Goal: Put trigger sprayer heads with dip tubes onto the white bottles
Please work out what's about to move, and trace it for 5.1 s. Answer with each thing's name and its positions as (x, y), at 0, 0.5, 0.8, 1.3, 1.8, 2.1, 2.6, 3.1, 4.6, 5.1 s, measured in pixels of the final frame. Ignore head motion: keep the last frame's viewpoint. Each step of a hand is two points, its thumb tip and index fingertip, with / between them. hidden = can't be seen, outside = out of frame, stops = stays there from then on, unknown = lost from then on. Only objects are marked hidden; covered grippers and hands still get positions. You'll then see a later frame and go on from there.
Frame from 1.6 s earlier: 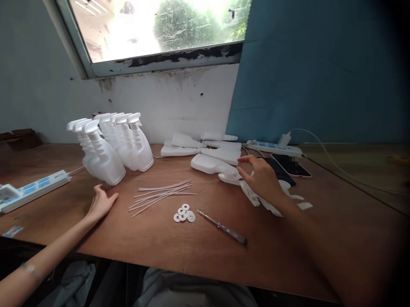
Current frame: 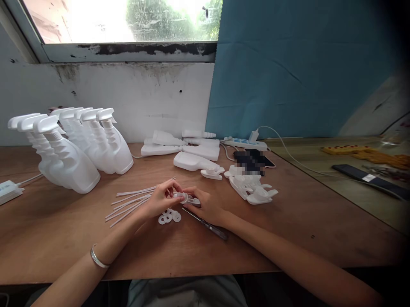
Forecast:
white ring washer: (182, 197) (184, 195) (184, 194) (184, 194) (183, 192) (184, 192) (185, 197) (186, 190) (185, 192) hidden
thin white dip tube: hidden hidden hidden hidden hidden hidden hidden (150, 189) (134, 168) (145, 167)
left hand: (185, 197)/(181, 194) (184, 201)/(185, 194) (184, 201)/(183, 199) (184, 203)/(184, 201) (183, 203)/(183, 199) (184, 202)/(184, 198) (184, 204)/(184, 199) (158, 194)/(156, 194) (180, 188)/(180, 186) (182, 191)/(181, 191)
right hand: (186, 206)/(183, 194) (187, 203)/(187, 192) (188, 205)/(185, 200) (187, 205)/(186, 202) (186, 205)/(185, 198) (183, 204)/(185, 198) (186, 205)/(187, 193) (186, 200)/(189, 187) (185, 201)/(187, 189) (183, 204)/(184, 192)

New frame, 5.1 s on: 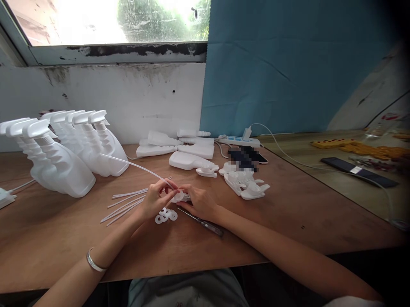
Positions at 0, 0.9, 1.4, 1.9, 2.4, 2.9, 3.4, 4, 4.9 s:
white trigger sprayer head: (181, 197) (181, 196) (182, 196) (182, 196) (180, 191) (174, 189) (150, 179) (150, 182) (157, 191)
white plastic bottle: (187, 160) (187, 160) (187, 160) (187, 160) (187, 160) (187, 160) (182, 159) (251, 92) (197, 148)
thin white dip tube: (140, 168) (153, 160) (156, 157) (166, 154) (165, 151) (169, 146) (170, 147) (176, 153) hidden
left hand: (178, 190)/(176, 190) (180, 191)/(178, 192) (181, 188)/(178, 191) (180, 188)/(177, 192) (183, 194)/(180, 189) (175, 186)/(173, 184) (158, 172)/(153, 172) (156, 172)/(153, 174) (163, 174)/(166, 177)
right hand: (179, 203)/(179, 190) (178, 202)/(180, 190) (178, 201)/(180, 190) (177, 201)/(180, 191) (179, 198)/(179, 188) (186, 167)/(187, 155) (182, 165)/(178, 155) (251, 98)/(279, 92) (206, 152)/(225, 140)

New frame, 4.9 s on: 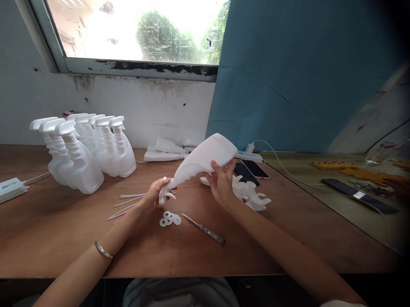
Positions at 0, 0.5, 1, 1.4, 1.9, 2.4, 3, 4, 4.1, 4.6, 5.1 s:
white trigger sprayer head: (165, 194) (160, 193) (155, 189) (155, 186) (153, 186) (154, 183) (154, 185) (156, 189) (154, 183) (155, 172) (166, 135)
white plastic bottle: (206, 157) (203, 160) (202, 168) (201, 169) (200, 173) (201, 173) (200, 168) (202, 174) (201, 175) (202, 180) (195, 169)
left hand: (172, 179)/(174, 181) (167, 179)/(170, 181) (161, 175)/(161, 178) (163, 174)/(160, 178) (162, 174)/(161, 178) (162, 173)/(160, 177) (161, 172)/(161, 174) (166, 176)/(162, 183) (161, 173)/(159, 179) (163, 168)/(161, 169) (179, 136)/(171, 133)
right hand: (214, 161)/(232, 152) (214, 171)/(231, 152) (217, 179)/(228, 171) (221, 178)/(226, 167) (218, 180)/(222, 168) (219, 176)/(227, 175) (223, 177)/(225, 164) (223, 181)/(226, 170) (223, 176)/(225, 173) (233, 170)/(233, 182) (212, 181)/(213, 172)

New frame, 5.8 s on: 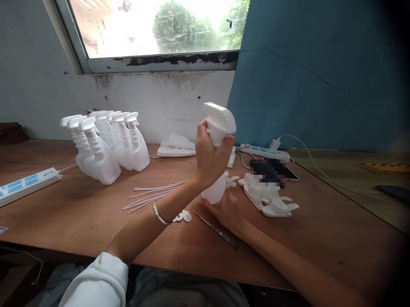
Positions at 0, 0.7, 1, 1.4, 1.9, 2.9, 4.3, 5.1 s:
white trigger sprayer head: (219, 120) (228, 142) (195, 126) (97, 118) (99, 126) stops
white plastic bottle: (215, 179) (213, 187) (196, 173) (116, 164) stops
white trigger sprayer head: (231, 180) (231, 180) (231, 180) (231, 180) (231, 180) (219, 183) (201, 192) (200, 196)
white ring washer: hidden hidden hidden hidden hidden (178, 209) (190, 192) (193, 196)
left hand: (230, 133)/(218, 120) (233, 158)/(225, 145) (202, 166)/(193, 163) (120, 155)/(105, 151) (117, 158)/(106, 153) (178, 212)/(178, 208) (195, 195)/(190, 191) (196, 205)/(190, 200)
right hand: (205, 198)/(217, 180) (201, 200)/(215, 182) (199, 201)/(213, 178) (205, 195)/(212, 181) (211, 192)/(213, 183) (217, 189)/(215, 179) (203, 198)/(196, 190) (198, 209)/(194, 201)

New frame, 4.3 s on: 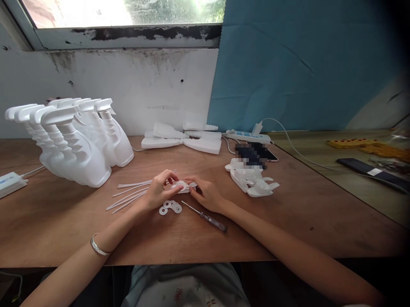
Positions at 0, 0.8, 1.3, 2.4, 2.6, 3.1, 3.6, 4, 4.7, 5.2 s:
thin white dip tube: hidden hidden hidden hidden hidden hidden (148, 191) (147, 193) (161, 150) (160, 145)
left hand: (183, 186)/(177, 183) (184, 197)/(179, 192) (183, 197)/(179, 194) (183, 192)/(179, 189) (182, 192)/(180, 188) (173, 179)/(174, 177) (149, 194)/(144, 194) (151, 194)/(144, 190) (161, 164)/(157, 163) (173, 159)/(168, 155)
right hand: (192, 188)/(184, 180) (187, 199)/(183, 192) (186, 200)/(182, 193) (184, 194)/(183, 186) (185, 195)/(184, 184) (186, 192)/(187, 180) (187, 189)/(188, 177) (187, 190)/(188, 178) (186, 191)/(184, 177) (186, 191)/(184, 179)

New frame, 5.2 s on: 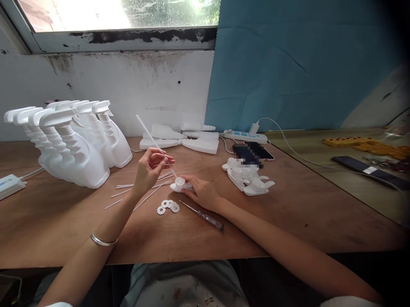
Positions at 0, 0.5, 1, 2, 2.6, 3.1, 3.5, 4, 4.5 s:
white trigger sprayer head: (181, 185) (181, 185) (182, 186) (183, 186) (185, 186) (192, 172) (208, 170) (213, 169) (212, 169)
thin white dip tube: (157, 146) (168, 141) (176, 141) (172, 144) (174, 145) (153, 140) (194, 152) stops
left hand: (170, 159)/(165, 155) (181, 168)/(176, 161) (184, 175)/(179, 173) (183, 178)/(179, 178) (184, 181)/(180, 181) (189, 174)/(183, 172) (163, 153)/(165, 144) (150, 150)/(151, 146) (146, 150)/(146, 144)
right hand: (183, 190)/(182, 178) (183, 190)/(181, 178) (182, 193)/(181, 178) (183, 191)/(181, 178) (184, 190)/(182, 178) (191, 178)/(192, 170) (206, 166)/(206, 167) (210, 166)/(213, 168) (209, 166)/(211, 168)

